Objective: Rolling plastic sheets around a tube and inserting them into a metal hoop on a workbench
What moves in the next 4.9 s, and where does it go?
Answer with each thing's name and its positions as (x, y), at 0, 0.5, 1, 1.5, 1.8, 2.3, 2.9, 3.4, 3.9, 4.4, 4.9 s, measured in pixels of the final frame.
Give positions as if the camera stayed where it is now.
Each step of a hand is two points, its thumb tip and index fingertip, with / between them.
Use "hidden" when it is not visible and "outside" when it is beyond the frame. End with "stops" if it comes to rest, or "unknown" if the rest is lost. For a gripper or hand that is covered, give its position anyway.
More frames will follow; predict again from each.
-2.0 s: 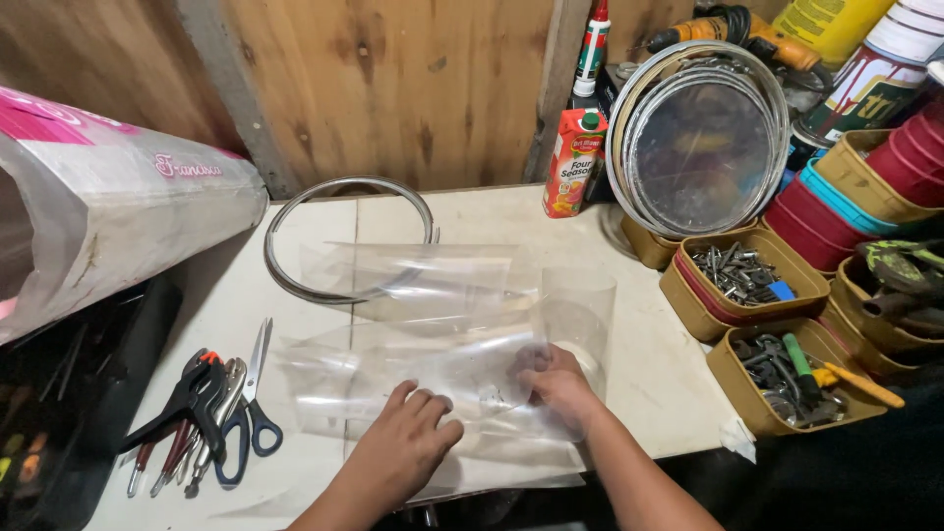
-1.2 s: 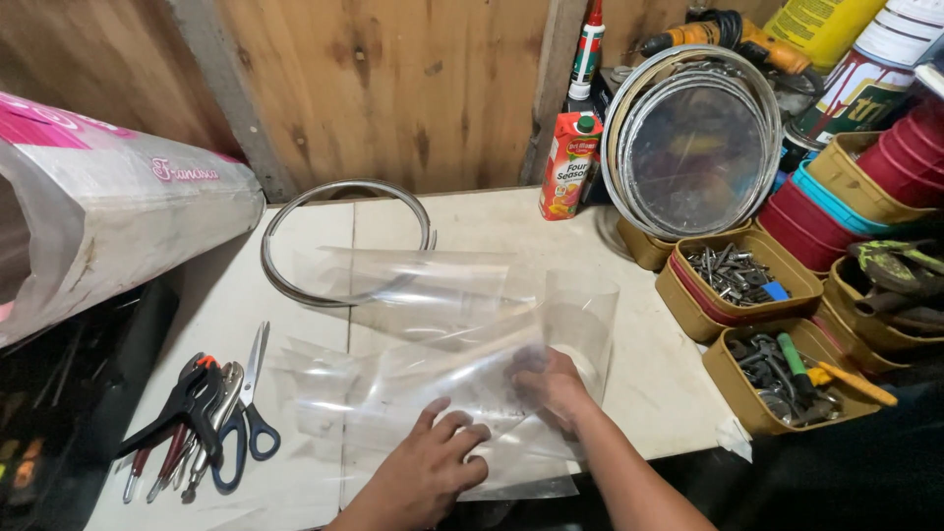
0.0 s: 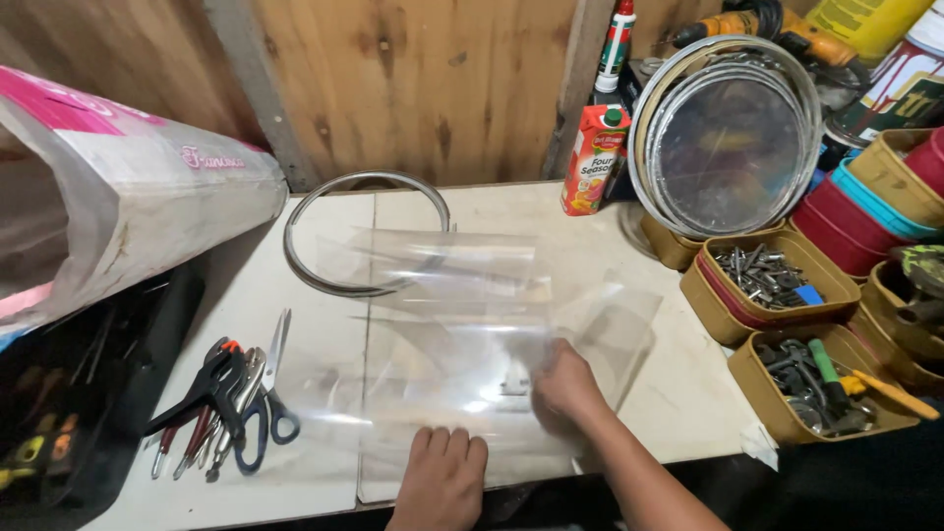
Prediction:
clear plastic sheets: (457, 376) (444, 368) (453, 359) (463, 356) (458, 358) (454, 366) (435, 366) (436, 367) (451, 375) (467, 383) (481, 384)
left hand: (468, 466)/(472, 454) (494, 438)/(484, 418) (452, 421)/(458, 421) (451, 415)/(462, 400) (458, 435)/(454, 417) (405, 448)/(395, 435) (357, 438)/(339, 415) (353, 438)/(357, 373) (393, 437)/(399, 405) (410, 433)/(413, 421) (451, 421)/(451, 420)
right hand: (530, 372)/(544, 351) (519, 452)/(493, 403) (503, 436)/(498, 429) (505, 432)/(508, 417) (500, 424)/(503, 402) (495, 420)/(501, 396) (506, 419)/(508, 404) (510, 420)/(511, 406) (514, 428)/(514, 412) (514, 431)/(514, 416) (518, 443)/(514, 432)

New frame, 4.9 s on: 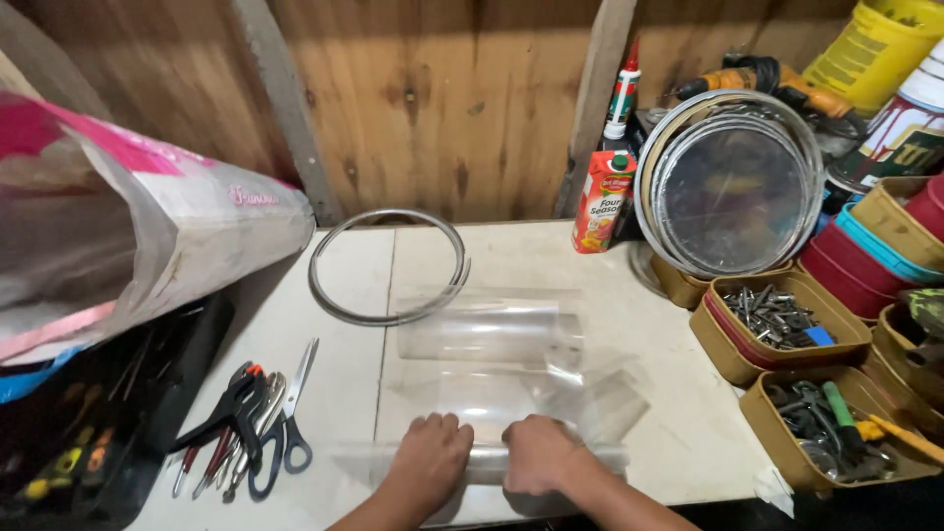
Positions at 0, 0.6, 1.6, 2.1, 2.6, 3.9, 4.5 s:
left hand: (456, 449)/(457, 448) (462, 461)/(464, 449) (467, 466)/(471, 456) (485, 445)/(485, 447) (471, 473)/(474, 463) (508, 444)/(511, 414) (462, 443)/(465, 437)
right hand: (522, 473)/(519, 463) (518, 453)/(516, 451) (538, 465)/(528, 455) (538, 484)/(541, 469) (539, 472)/(532, 447) (539, 457)/(533, 455) (541, 480)/(532, 469)

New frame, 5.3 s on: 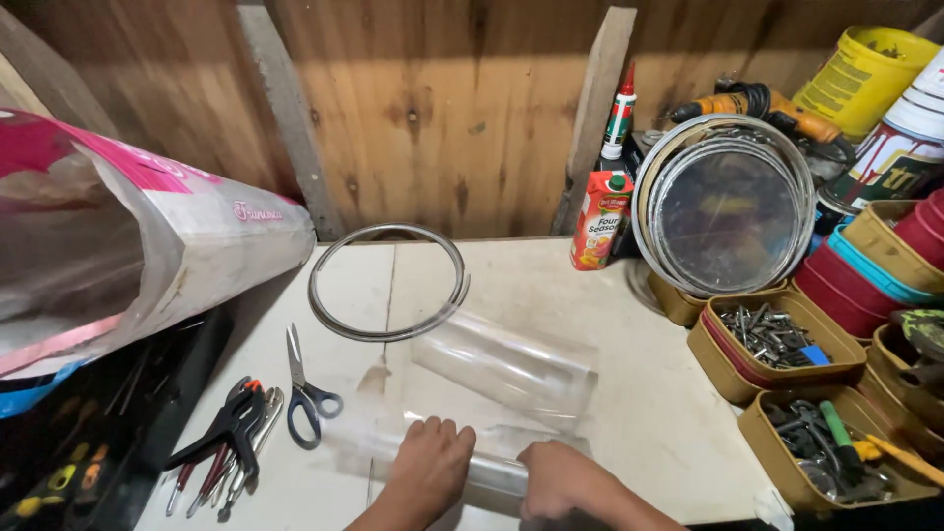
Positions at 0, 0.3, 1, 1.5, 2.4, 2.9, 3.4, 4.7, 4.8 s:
left hand: (454, 456)/(457, 451) (455, 456)/(462, 449) (462, 458)/(467, 449) (462, 458)/(464, 453) (444, 458)/(452, 457) (457, 483)/(455, 466) (469, 445)/(474, 437) (453, 469)/(459, 460) (461, 457)/(463, 445)
right hand: (528, 514)/(526, 484) (540, 492)/(532, 477) (524, 497)/(516, 474) (533, 483)/(526, 466) (523, 463)/(519, 442) (533, 462)/(519, 454) (533, 470)/(527, 457) (551, 437)/(538, 434) (547, 440)/(538, 434)

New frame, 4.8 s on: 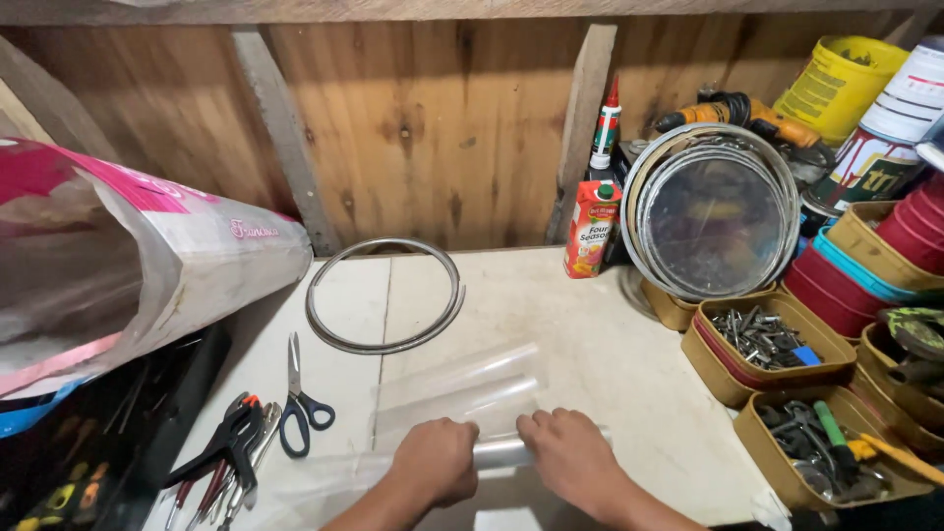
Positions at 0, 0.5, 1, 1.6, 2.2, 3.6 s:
clear plastic sheets: (487, 442) (471, 445) (476, 448) (482, 443) (472, 450) (561, 322)
left hand: (458, 465)/(460, 454) (448, 451)/(457, 442) (453, 442)/(462, 444) (458, 450)/(469, 434) (422, 458)/(433, 449) (484, 451)/(483, 454)
right hand: (544, 447)/(535, 441) (586, 365)/(548, 387) (559, 388)/(543, 410) (533, 429)/(532, 424) (553, 463)/(549, 448) (482, 417)/(494, 415)

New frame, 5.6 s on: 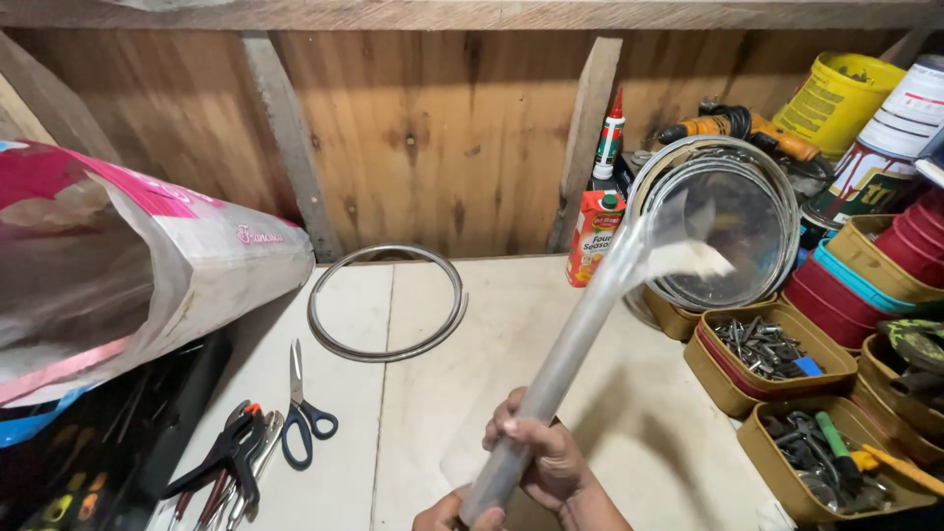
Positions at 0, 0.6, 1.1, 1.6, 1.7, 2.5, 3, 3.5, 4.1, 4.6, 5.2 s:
clear plastic sheets: (563, 361) (557, 381) (538, 361) (524, 386) (556, 393) (540, 426) (526, 493) (525, 521) (527, 525) (526, 520) (529, 517)
left hand: (494, 513)/(492, 478) (493, 507)/(462, 463) unknown
right hand: (505, 427)/(510, 411) (488, 421)/(506, 410) (479, 461)/(492, 431) (561, 435)/(553, 404) (596, 426)/(586, 401) (595, 482)/(588, 461) outside/(581, 504) outside stops

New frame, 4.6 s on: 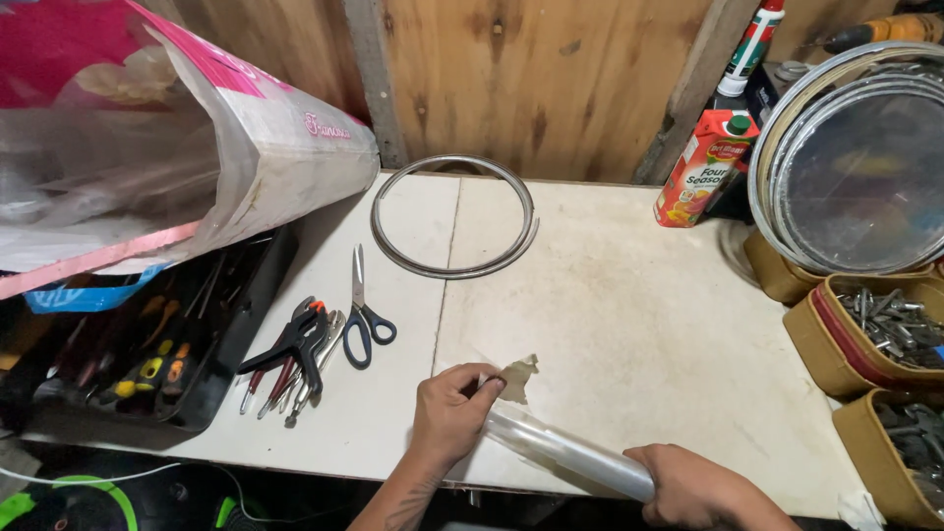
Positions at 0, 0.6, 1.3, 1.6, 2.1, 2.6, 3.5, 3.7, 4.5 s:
clear plastic sheets: (578, 457) (583, 456) (578, 457) (609, 415) (559, 436) (566, 425) (583, 447) (571, 443) (551, 467)
left hand: (499, 385)/(504, 379) (496, 384)/(502, 381) (474, 374)/(481, 387) (499, 410)/(459, 413) (472, 422)/(473, 406) (471, 407)/(476, 409) (471, 416)/(468, 408) (483, 420)/(477, 405) (483, 397)/(467, 389)
right hand: (655, 513)/(639, 495) (652, 513)/(635, 495) (645, 509)/(635, 482) (664, 465)/(658, 429) (594, 512)/(587, 481) (607, 507)/(609, 481) (653, 497)/(646, 445) (636, 506)/(630, 469) (577, 510)/(598, 479)

